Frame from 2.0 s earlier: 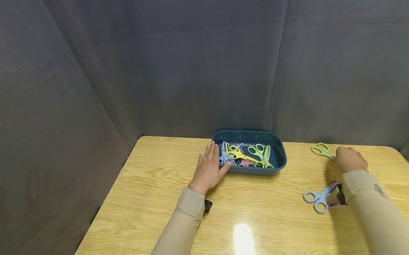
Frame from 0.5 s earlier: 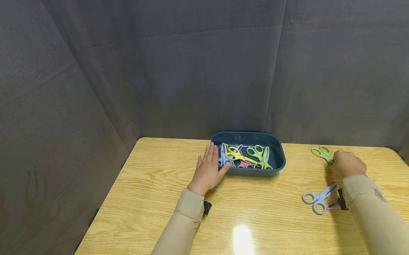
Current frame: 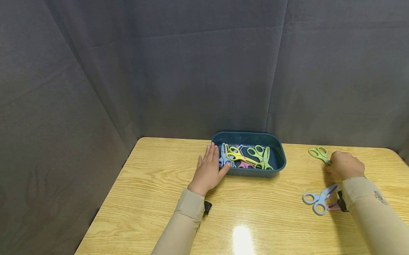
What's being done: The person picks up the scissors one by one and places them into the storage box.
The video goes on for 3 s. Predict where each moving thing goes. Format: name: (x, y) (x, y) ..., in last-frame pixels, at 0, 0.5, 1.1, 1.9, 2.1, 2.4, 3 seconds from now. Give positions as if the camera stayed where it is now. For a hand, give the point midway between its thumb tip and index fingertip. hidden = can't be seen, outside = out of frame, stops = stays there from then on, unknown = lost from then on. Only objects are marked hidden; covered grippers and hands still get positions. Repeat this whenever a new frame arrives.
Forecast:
light green scissors: (324, 158) (323, 157) (318, 155) (306, 145) (301, 142) (295, 141) hidden
right hand: (323, 167) (322, 166) (316, 163) (308, 156) (302, 151) (298, 150) unknown

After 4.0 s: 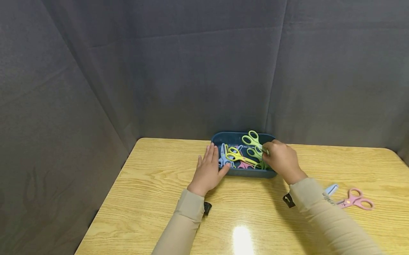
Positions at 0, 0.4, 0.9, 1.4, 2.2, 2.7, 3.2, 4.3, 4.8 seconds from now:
light green scissors: (257, 144) (256, 146) (254, 148) (254, 151) (254, 154) stops
right hand: (261, 150) (260, 153) (259, 154) (258, 155) (257, 157) (255, 158) (255, 159) (255, 156) (259, 153)

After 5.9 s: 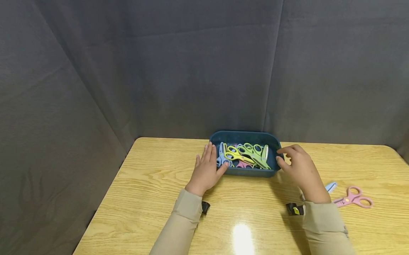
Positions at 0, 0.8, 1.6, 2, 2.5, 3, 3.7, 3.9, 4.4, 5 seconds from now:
light blue scissors: (329, 188) (329, 188) (329, 188) (329, 188) (329, 188) (322, 197) stops
right hand: (274, 154) (297, 157) (317, 169) (321, 173) (322, 180) (323, 183) (323, 180) (323, 179) (320, 179) (321, 174)

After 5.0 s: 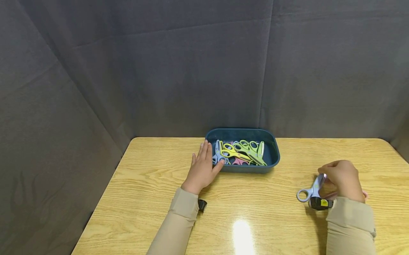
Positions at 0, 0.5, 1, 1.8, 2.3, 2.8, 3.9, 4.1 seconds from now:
light blue scissors: (315, 189) (314, 186) (312, 183) (309, 176) (306, 170) (297, 162) (270, 150) hidden
right hand: (316, 169) (317, 162) (314, 157) (314, 150) (313, 147) (311, 143) (287, 140) unknown

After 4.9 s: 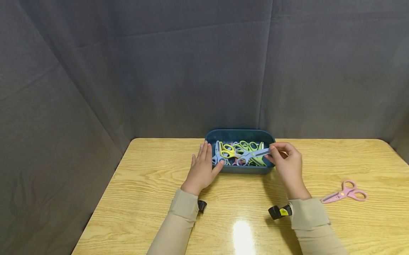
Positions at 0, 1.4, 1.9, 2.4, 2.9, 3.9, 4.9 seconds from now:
light blue scissors: (251, 155) (243, 159) (241, 162) stops
right hand: (267, 146) (256, 154) (254, 156) (254, 156) (253, 157) (261, 153) (291, 148)

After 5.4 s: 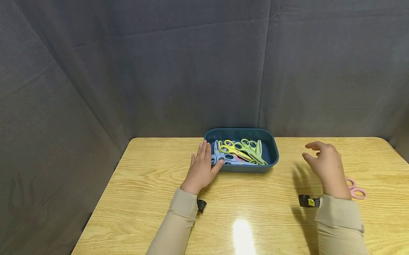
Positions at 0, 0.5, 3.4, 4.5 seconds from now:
pink scissors: (353, 191) (353, 191) (333, 191) (330, 185)
right hand: (300, 148) (313, 152) (328, 178) (329, 173)

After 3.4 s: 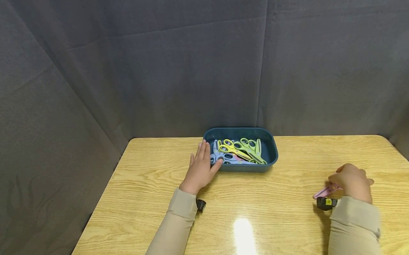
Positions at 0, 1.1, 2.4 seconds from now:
pink scissors: (331, 190) (328, 184) (328, 176)
right hand: (328, 176) (329, 172) (328, 160)

